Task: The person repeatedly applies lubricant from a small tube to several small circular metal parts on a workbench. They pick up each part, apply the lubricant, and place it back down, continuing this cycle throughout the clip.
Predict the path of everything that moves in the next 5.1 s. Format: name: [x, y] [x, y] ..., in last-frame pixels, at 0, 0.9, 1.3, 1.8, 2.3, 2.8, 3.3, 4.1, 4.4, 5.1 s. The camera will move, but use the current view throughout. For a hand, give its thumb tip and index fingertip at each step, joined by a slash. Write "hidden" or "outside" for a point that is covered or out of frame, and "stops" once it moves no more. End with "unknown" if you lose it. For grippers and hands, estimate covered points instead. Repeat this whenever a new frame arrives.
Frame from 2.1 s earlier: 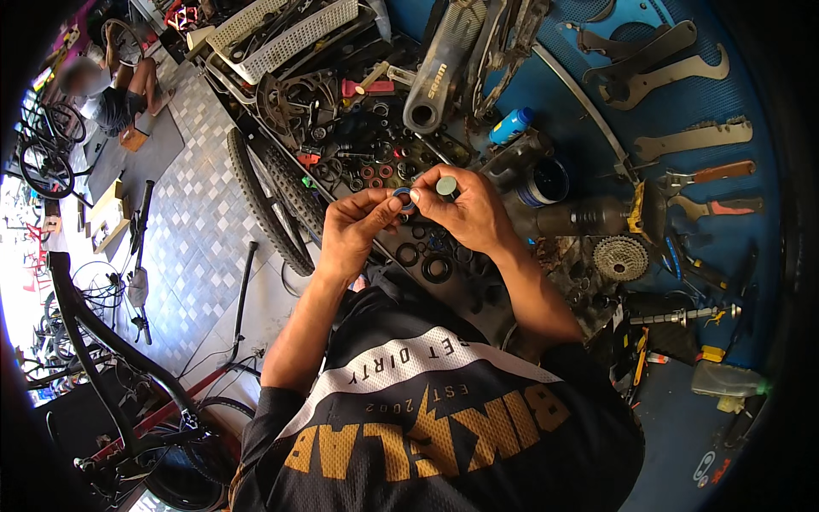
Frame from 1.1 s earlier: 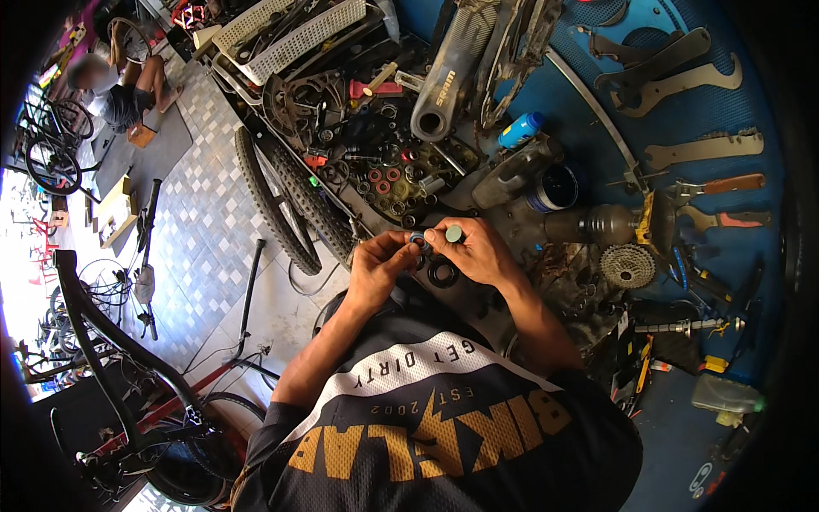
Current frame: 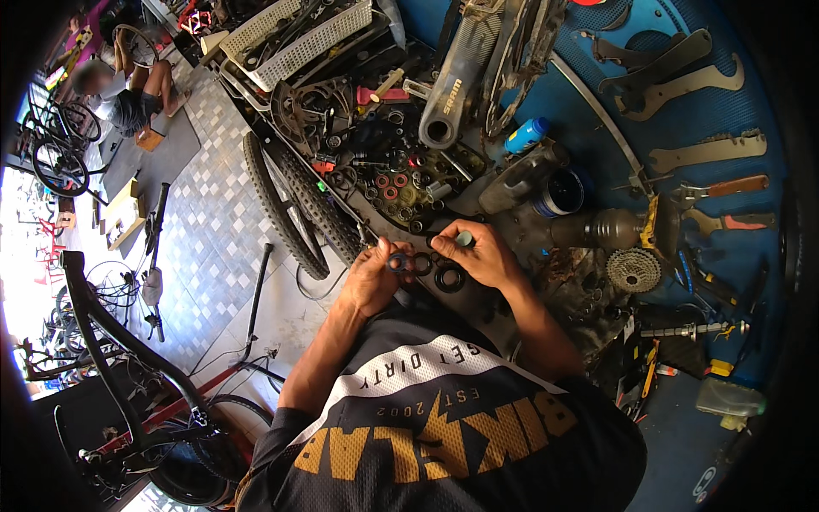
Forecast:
grease syringe with green plunger: [463, 239] [506, 231] [517, 229] [523, 278] [505, 288] [512, 279] [495, 275] [459, 254] [474, 254] [464, 255]
small bearing with blue seal: [398, 260] [398, 186] [394, 189] [387, 195] stops
small metal ball bearing: hidden hidden [400, 198] [405, 244] [408, 254] [426, 263] [420, 249] [371, 238] stops
left hand: [386, 243]/[404, 245] [397, 204]/[402, 195] [403, 207]/[399, 204] [385, 257]/[395, 243] [390, 269]/[399, 253] [403, 267]/[419, 259] [397, 253]/[410, 247] [355, 245]/[366, 240] stops
right hand: [433, 243]/[441, 245] [479, 227]/[482, 229] [487, 222]/[481, 209] [641, 269]/[556, 298] [630, 297]/[520, 317] [638, 290]/[516, 311] [605, 272]/[509, 290] [460, 259]/[446, 248] [479, 259]/[469, 253] [464, 261]/[461, 248]

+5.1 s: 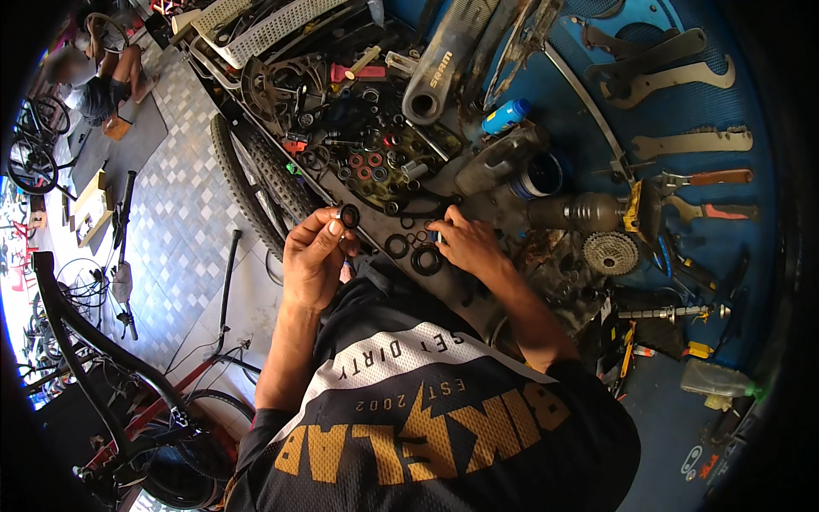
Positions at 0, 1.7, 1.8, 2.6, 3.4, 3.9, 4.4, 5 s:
grease syringe with green plunger: [440, 237] [411, 218] [410, 219] [385, 221] [382, 258] [454, 210] [474, 227] [460, 234]
small metal ball bearing: [348, 216] [358, 232] [359, 232] [349, 226] [340, 231] [345, 219] [352, 237] [357, 226]
blue bearing seal ring: [433, 236] [359, 231] [360, 231] [349, 223] hidden hidden hidden hidden
left hand: [334, 224]/[343, 215] [348, 239]/[357, 225] [349, 241]/[357, 227] [338, 228]/[342, 224] [320, 227]/[335, 228] [320, 220]/[341, 228] [328, 223]/[350, 232] [346, 240]/[355, 232]
right hand: [440, 243]/[436, 230] [379, 228]/[379, 213] [377, 229]/[377, 214] [357, 235]/[363, 225] [362, 242]/[358, 228] [458, 217]/[400, 191] [568, 191]/[460, 190] [546, 207]/[440, 199]

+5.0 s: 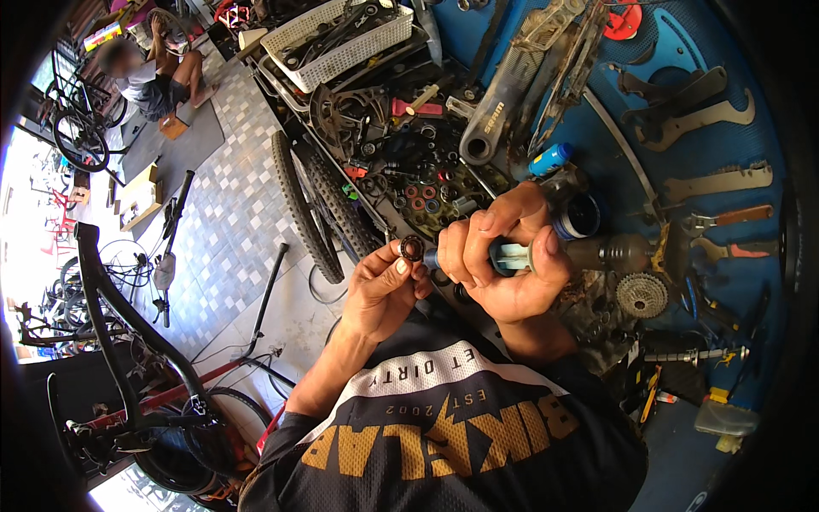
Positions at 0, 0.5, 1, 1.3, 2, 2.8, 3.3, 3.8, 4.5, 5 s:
grease syringe with green plunger: [502, 257] [496, 253] [496, 251] [487, 266] [516, 230] [496, 238] [441, 232] [426, 232] [433, 232] [482, 250]
small metal ball bearing: [412, 248] [411, 253] [422, 263] [420, 260] [405, 231] [419, 235] [400, 240] [383, 257] [396, 259] [413, 245]
blue bearing seal ring: hidden hidden hidden hidden [492, 266] [457, 247] [403, 241] hidden hidden hidden
left hand: [401, 260]/[410, 254] [401, 263]/[412, 254] [405, 257]/[425, 263] [402, 253]/[420, 262] [379, 236]/[393, 236] [401, 249]/[405, 241] [396, 251]/[400, 246] [390, 245]/[394, 246] [388, 244]/[402, 239] [386, 241]/[394, 252]
right hand: [571, 239]/[488, 228] [559, 231]/[484, 221] [559, 231]/[488, 226] [549, 248]/[479, 245] [491, 236]/[489, 226] [468, 245]/[470, 245] [412, 240]/[419, 235] [402, 246]/[407, 240] [412, 239]/[415, 242] [459, 257]/[463, 259]

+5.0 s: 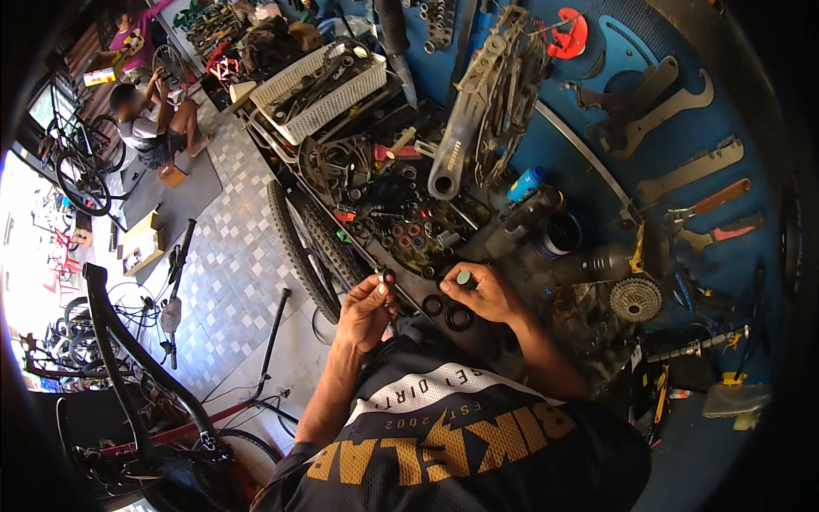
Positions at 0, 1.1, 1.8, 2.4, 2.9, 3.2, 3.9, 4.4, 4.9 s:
grease syringe with green plunger: [465, 278] [497, 286] [495, 284] [503, 274] [516, 275] [505, 279] [502, 283] [501, 285] [513, 257]
small metal ball bearing: [388, 276] [409, 220] [414, 230] stops
small metal ball bearing: hidden hidden [375, 223] [377, 227] [417, 268] [426, 276] [438, 284] [436, 277] [397, 264]
left hand: [375, 278]/[382, 287] [400, 237]/[410, 230] [377, 245]/[380, 240] [363, 224]/[373, 226] [402, 278]/[414, 272] [409, 285]/[421, 278] [422, 290]/[437, 284] [419, 283]/[434, 277] [385, 270]/[393, 265]
right hand: [443, 286]/[448, 288] [477, 288]/[484, 290] [474, 287]/[481, 288] [478, 271]/[479, 265] [610, 262]/[547, 246] [574, 269]/[519, 253] [578, 285]/[504, 269] [565, 271]/[519, 260] [493, 257]/[496, 250]

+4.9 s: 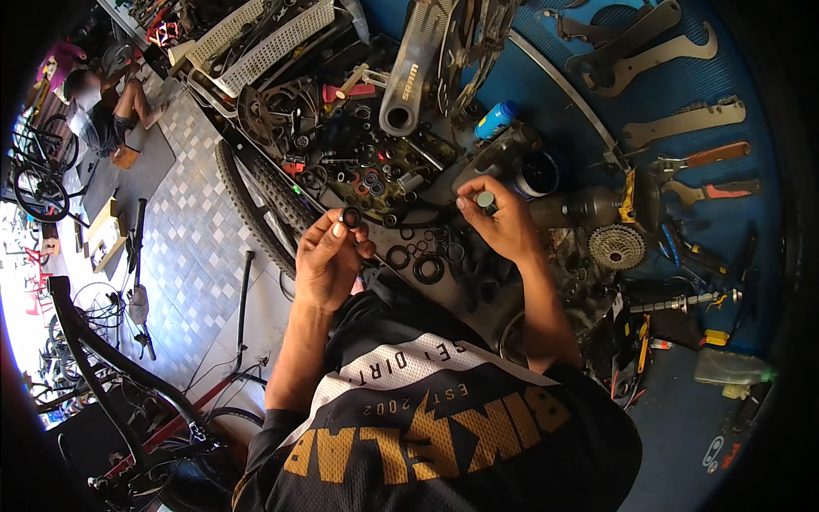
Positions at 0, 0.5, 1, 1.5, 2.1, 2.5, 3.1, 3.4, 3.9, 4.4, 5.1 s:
grease syringe with green plunger: [486, 201] [460, 230] [458, 234] [466, 235] [460, 233] [453, 244] [440, 237] [467, 212] [502, 205] [484, 221] [477, 229]
small metal ball bearing: [351, 218] [342, 226] [345, 230] [349, 232] [350, 233] [350, 234] [357, 239] stops
left hand: [338, 227]/[346, 219] [333, 234]/[338, 227] [336, 237]/[339, 229] [339, 238]/[343, 231] [341, 240]/[344, 231] [341, 240]/[344, 232] [345, 245]/[354, 239] stops
right hand: [463, 201]/[467, 193] [451, 237]/[456, 228] [451, 241]/[458, 222] [466, 244]/[466, 226] [459, 242]/[459, 222] [445, 251]/[447, 243] [430, 243]/[431, 239] [443, 220]/[442, 213] [475, 210]/[474, 199] [470, 228]/[470, 221] [467, 237]/[469, 228]

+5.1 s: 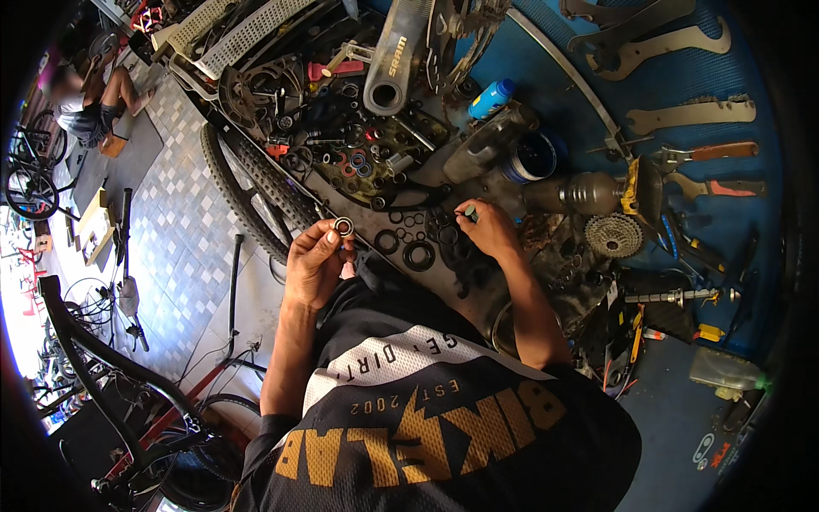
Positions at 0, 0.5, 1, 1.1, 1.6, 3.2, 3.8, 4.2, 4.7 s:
grease syringe with green plunger: [470, 212] [475, 204] [466, 217] [465, 213] [461, 206] [399, 220] [403, 213] [406, 215] [407, 235]
small metal ball bearing: [343, 227] [344, 225] [342, 227] [343, 227] [349, 228] [364, 230] [370, 224] [376, 225] [377, 210]
thin black seal ring: hidden [451, 209] [447, 227] [447, 219] [441, 208] [366, 227] [370, 224] [376, 225] [377, 210]
left hand: [331, 233]/[342, 226] [332, 233]/[342, 227] [331, 234]/[339, 227] [331, 234]/[340, 226] [337, 232]/[346, 226] [355, 231]/[356, 235] [360, 223]/[367, 222] [367, 220]/[373, 225] [364, 211]/[376, 222]
right hand: [459, 220]/[462, 210] [456, 215]/[452, 211] [453, 225]/[457, 218] [449, 220]/[456, 213] [445, 208]/[449, 204] [374, 233]/[379, 230] [378, 225]/[384, 226] [379, 226]/[386, 225] [390, 230]/[392, 218]

